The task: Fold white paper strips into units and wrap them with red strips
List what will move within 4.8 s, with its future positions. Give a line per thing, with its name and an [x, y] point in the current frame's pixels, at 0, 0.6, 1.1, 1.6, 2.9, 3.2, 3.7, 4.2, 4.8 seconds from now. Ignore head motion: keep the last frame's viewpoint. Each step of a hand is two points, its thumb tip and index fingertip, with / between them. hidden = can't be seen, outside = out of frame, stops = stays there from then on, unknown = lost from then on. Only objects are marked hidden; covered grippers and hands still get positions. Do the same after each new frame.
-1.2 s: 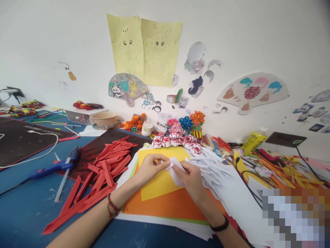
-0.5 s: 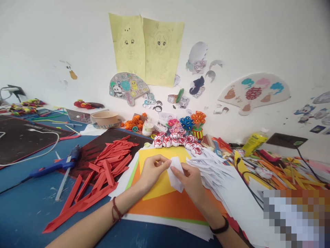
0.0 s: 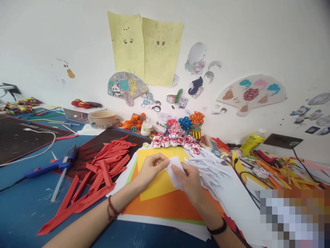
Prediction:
white paper strip with folded pointed ends: [176, 172] [174, 173] [176, 174] [177, 171] [180, 159] [181, 159] [179, 160] stops
left hand: [171, 161]/[169, 165] [172, 165]/[166, 167] [170, 162]/[167, 169] [171, 166]/[165, 175] [173, 164]/[167, 168] [176, 168]/[173, 175] [167, 169]/[173, 169] [172, 168]/[174, 160] [173, 165]/[167, 169]
right hand: [173, 165]/[177, 175] [173, 166]/[174, 177] [172, 167]/[175, 177] [174, 166]/[178, 176] [173, 164]/[171, 169] [178, 163]/[178, 170] [175, 169]/[177, 174] [172, 170]/[173, 172] [171, 170]/[170, 169]

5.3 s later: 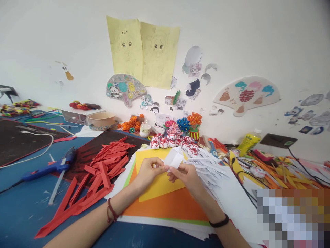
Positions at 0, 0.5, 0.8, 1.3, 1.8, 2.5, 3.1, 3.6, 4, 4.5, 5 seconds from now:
white paper strip with folded pointed ends: [174, 159] [174, 160] [174, 160] [174, 160] [174, 161] [176, 160] [177, 160] [171, 173] [169, 183] stops
left hand: [171, 166]/[164, 170] [171, 166]/[164, 171] [171, 166]/[164, 171] [170, 167]/[164, 171] [167, 165]/[165, 172] [170, 167]/[167, 175] [170, 166]/[168, 171] [164, 171]/[162, 171] [163, 181]/[165, 176] [164, 179]/[163, 176] [162, 175]/[163, 176]
right hand: [170, 168]/[169, 173] [170, 167]/[170, 171] [170, 168]/[170, 172] [170, 168]/[169, 171] [169, 170]/[170, 172] [172, 167]/[172, 171] [172, 166]/[172, 171] [175, 170]/[177, 173] [173, 183]/[176, 181] [173, 178]/[174, 178] [175, 177]/[177, 181]

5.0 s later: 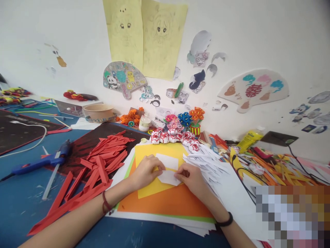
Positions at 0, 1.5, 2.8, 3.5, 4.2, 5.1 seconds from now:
right hand: [176, 174]/[178, 177] [178, 180]/[172, 169] [179, 183]/[174, 168] [176, 185]/[174, 168] [177, 175]/[177, 175] [179, 175]/[177, 178]

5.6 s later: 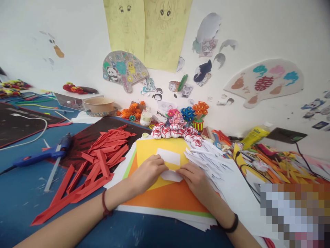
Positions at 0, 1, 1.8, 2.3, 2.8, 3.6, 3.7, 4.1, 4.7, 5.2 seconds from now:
white paper strip with folded pointed ends: [171, 176] [172, 177] [172, 178] [172, 179] [173, 180] [175, 187] [175, 187] [179, 178] [182, 183] [177, 177]
left hand: [165, 169]/[169, 173] [166, 177]/[163, 180] [159, 177]/[162, 180] [162, 177]/[166, 179] [167, 172]/[167, 171] [180, 179]/[172, 184] [180, 179]/[171, 184] [176, 173]/[168, 180] [181, 175]/[176, 177] [175, 174]/[168, 175]
right hand: [182, 172]/[176, 174] [179, 176]/[179, 181] [186, 176]/[179, 181] [184, 181]/[180, 185] [180, 178]/[177, 176] [179, 176]/[181, 185] [181, 174]/[185, 187] [186, 167]/[181, 167] [181, 175]/[180, 183] [181, 177]/[180, 175]

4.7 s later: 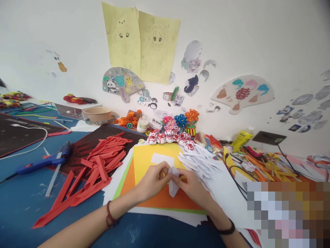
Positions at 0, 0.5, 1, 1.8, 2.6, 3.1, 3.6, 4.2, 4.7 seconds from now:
white paper strip with folded pointed ends: [173, 182] [170, 177] [169, 179] stops
left hand: [173, 174]/[168, 177] [168, 174]/[162, 177] [163, 174]/[163, 175] [161, 172]/[167, 172] [165, 175]/[165, 177] [164, 175]/[165, 178] [165, 177]/[166, 178] [165, 180]/[161, 182] [160, 180]/[160, 182]
right hand: [172, 174]/[172, 182] [173, 177]/[173, 176] [174, 177]/[173, 176] [177, 176]/[173, 177] [178, 176]/[177, 184] [170, 179]/[169, 177] [171, 180]/[169, 179] [172, 179]/[171, 181] [175, 181]/[173, 178]

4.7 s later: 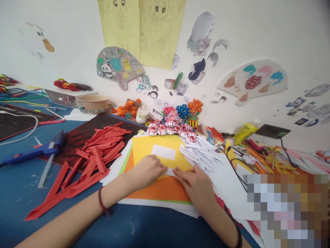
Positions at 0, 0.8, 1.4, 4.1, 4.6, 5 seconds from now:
white paper strip with folded pointed ends: [170, 172] [170, 174] [170, 174] [193, 156] hidden hidden
flat rectangular white paper strip: [163, 152] [163, 152] [163, 152] [163, 152] [161, 153] [165, 162]
left hand: [161, 172]/[161, 174] [167, 168]/[164, 171] [167, 175]/[161, 175] unknown
right hand: [177, 173]/[174, 170] [179, 170]/[175, 174] [178, 173]/[176, 177] [200, 155]/[198, 147] [163, 152]/[165, 146] [166, 162]/[168, 158]

